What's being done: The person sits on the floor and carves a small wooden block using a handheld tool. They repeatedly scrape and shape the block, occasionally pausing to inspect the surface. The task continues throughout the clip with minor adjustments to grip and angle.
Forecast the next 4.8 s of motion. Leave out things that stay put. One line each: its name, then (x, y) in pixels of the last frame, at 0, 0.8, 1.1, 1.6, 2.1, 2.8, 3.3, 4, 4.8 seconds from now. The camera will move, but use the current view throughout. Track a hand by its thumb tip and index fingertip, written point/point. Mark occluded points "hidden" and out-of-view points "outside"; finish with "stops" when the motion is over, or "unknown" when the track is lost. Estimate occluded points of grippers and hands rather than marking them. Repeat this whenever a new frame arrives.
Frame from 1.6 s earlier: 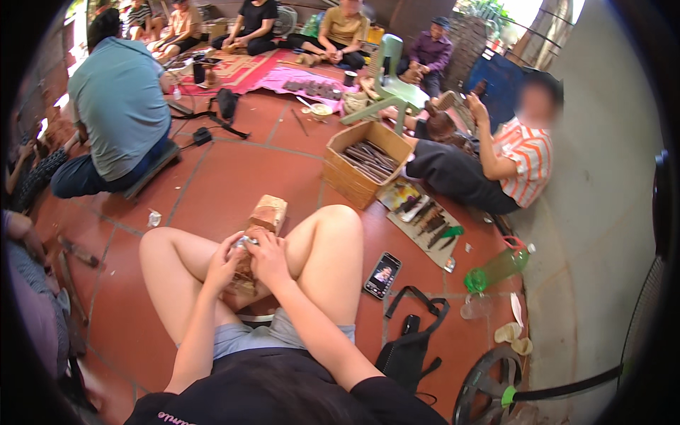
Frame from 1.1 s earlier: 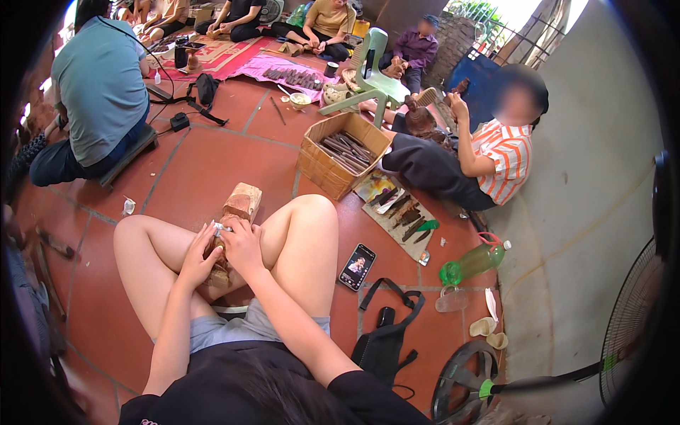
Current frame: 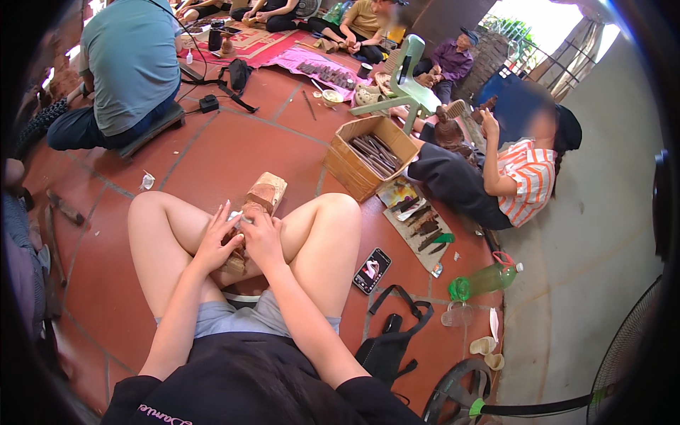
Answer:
right hand: (246, 227)/(244, 221) (246, 226)/(243, 219) (245, 225)/(244, 218) (242, 227)/(240, 218) (333, 307)/(408, 354) (277, 313)/(355, 376) unknown

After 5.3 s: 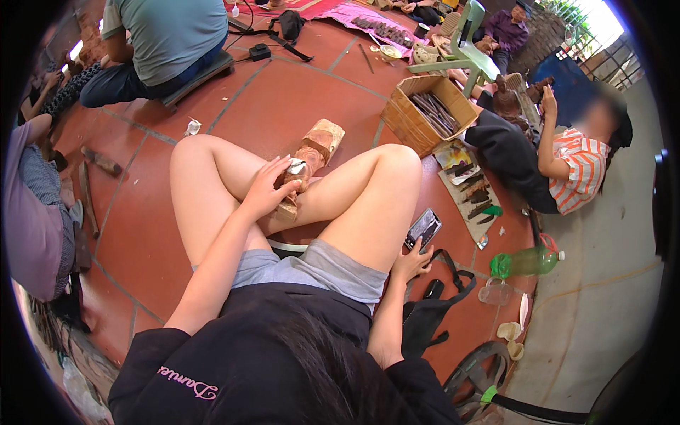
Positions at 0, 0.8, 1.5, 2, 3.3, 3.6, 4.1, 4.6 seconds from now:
right hand: (401, 242)/(423, 239) (434, 205)/(437, 211) (293, 171)/(299, 164) (297, 172)/(301, 166) (303, 173)/(303, 168) stops

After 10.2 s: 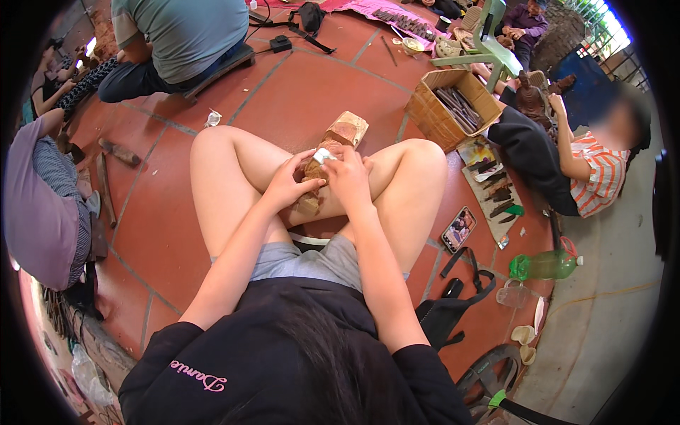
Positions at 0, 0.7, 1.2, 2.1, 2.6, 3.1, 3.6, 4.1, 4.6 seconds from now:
right hand: (327, 167)/(327, 162) (329, 166)/(329, 161) (329, 166)/(329, 161) (329, 167)/(329, 162) (331, 166)/(330, 162) (334, 162)/(333, 158) (335, 155)/(331, 153) stops

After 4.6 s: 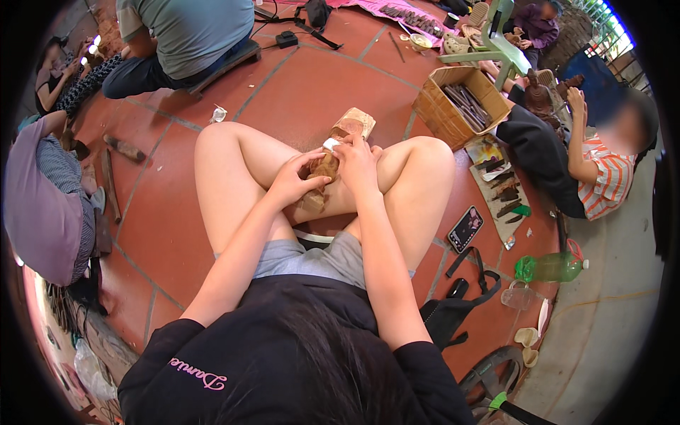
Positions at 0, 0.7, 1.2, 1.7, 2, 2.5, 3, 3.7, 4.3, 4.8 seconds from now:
carved wooden figurine block: (330, 157) (331, 155) (336, 152) (336, 151) (337, 149) (338, 138) (331, 155) stops
right hand: (339, 152)/(337, 151) (338, 153)/(337, 150) (434, 136)/(434, 115) (616, 223)/(625, 256) (514, 236)/(465, 283) (250, 224)/(236, 181) (281, 242)/(294, 99) outside/(65, 296) (440, 230)/(474, 232) (610, 296)/(612, 230)

